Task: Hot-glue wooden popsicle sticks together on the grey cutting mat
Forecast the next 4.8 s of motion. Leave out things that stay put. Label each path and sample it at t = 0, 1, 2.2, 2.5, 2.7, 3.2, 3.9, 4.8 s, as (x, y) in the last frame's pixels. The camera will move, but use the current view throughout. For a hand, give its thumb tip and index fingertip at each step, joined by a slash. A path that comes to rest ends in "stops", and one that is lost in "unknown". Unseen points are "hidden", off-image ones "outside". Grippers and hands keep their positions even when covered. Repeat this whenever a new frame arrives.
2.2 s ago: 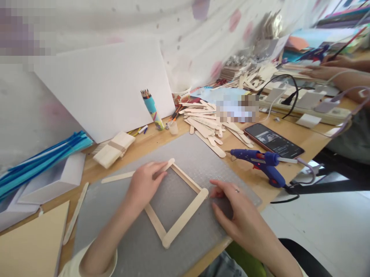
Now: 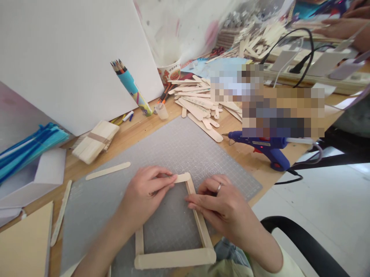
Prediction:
square popsicle-stick frame: (171, 221) (166, 220) (163, 229) (160, 227) (166, 217) (172, 213) (154, 193) (140, 214)
left hand: (171, 181)/(178, 178) (200, 273)/(201, 260) outside (109, 264)/(129, 236) (115, 262)/(135, 232) (112, 252)/(123, 244) (91, 262)/(99, 244) outside/(123, 258)
right hand: (192, 201)/(185, 201) (189, 226)/(184, 212) (198, 224)/(197, 223) outside/(154, 268) (154, 264)/(148, 261) (192, 204)/(209, 211) (147, 171)/(152, 171) (163, 176)/(150, 159)

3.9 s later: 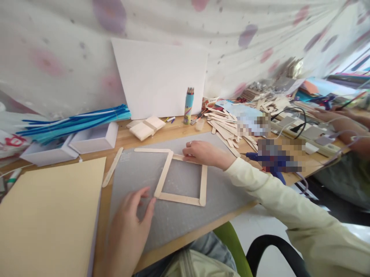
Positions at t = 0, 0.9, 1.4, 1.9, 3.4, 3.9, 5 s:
square popsicle-stick frame: (183, 178) (179, 184) stops
left hand: (151, 198)/(150, 192) (152, 220)/(156, 213) (154, 221)/(158, 213) (141, 192)/(143, 182) (156, 169)/(157, 154) (153, 211)/(147, 200) (159, 215)/(161, 211)
right hand: (185, 159)/(189, 160) (201, 164)/(194, 150) (203, 168)/(194, 155) (202, 160)/(200, 161) (198, 158)/(196, 159) (205, 185)/(201, 172) (176, 205)/(178, 207)

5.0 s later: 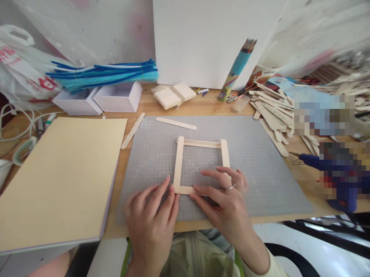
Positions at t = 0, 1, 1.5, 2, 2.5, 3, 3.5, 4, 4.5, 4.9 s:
left hand: (173, 193)/(176, 190) (176, 191)/(171, 180) (174, 181)/(168, 167) (143, 182)/(155, 180) (201, 214)/(211, 206) (222, 221)/(222, 202) (221, 216)/(222, 196) (231, 205)/(230, 183) (227, 193)/(236, 185) (227, 193)/(238, 186)
right hand: (195, 189)/(196, 192) (197, 189)/(197, 193) (197, 190)/(196, 193) (196, 189)/(195, 192) (258, 186)/(250, 182) (230, 178)/(229, 184) (231, 189)/(232, 191) (234, 191)/(237, 197) (235, 190)/(237, 196) (238, 191)/(238, 198)

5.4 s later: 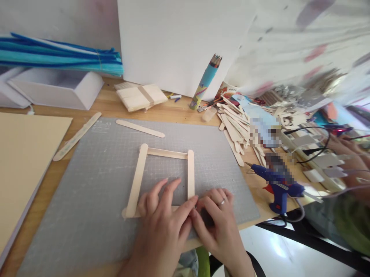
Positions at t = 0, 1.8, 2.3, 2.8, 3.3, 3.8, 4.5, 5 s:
left hand: (186, 207)/(198, 199) (183, 210)/(187, 218) (174, 207)/(181, 216) (168, 208)/(194, 197) (167, 208)/(193, 194) (175, 208)/(194, 193) (176, 205)/(192, 193) (180, 205)/(194, 196)

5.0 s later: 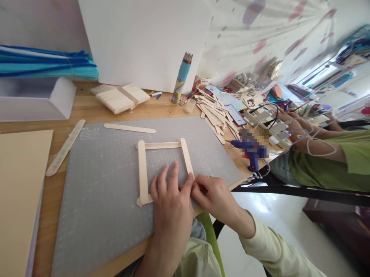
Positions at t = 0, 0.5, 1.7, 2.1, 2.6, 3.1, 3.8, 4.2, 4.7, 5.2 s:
square popsicle-stick frame: (165, 169) (166, 169) (169, 168) (169, 168) (169, 168) (176, 167) stops
left hand: (184, 185)/(193, 174) (183, 186)/(193, 173) (111, 209)/(115, 193) (142, 207)/(133, 203) (148, 200)/(138, 193) (149, 200)/(149, 196) (148, 197)/(152, 200) (151, 196)/(149, 200) (151, 195)/(151, 199) (151, 197)/(152, 202)
right hand: (193, 185)/(201, 196) (197, 182)/(203, 194) (257, 202)/(249, 195) (202, 192)/(203, 195) (194, 170)/(194, 162) (173, 148)/(167, 140) (151, 173)/(145, 144) (150, 173)/(144, 143) (151, 172)/(144, 142) (148, 187)/(145, 142)

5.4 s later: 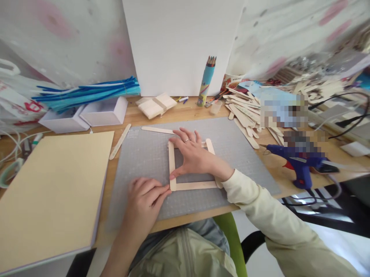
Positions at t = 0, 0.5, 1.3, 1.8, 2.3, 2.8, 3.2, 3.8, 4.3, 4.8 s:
left hand: (168, 188)/(169, 191) (171, 185)/(162, 197) (176, 182)/(169, 190) (165, 155)/(170, 153) (207, 142)/(205, 145) stops
right hand: (169, 178)/(168, 142) (221, 180)/(229, 193) (217, 182)/(219, 189) (220, 140)/(217, 137) (211, 145)/(211, 141) (211, 146)/(211, 141) (211, 146)/(211, 141) (210, 146)/(211, 141) (211, 146)/(210, 142) (225, 140)/(218, 132)

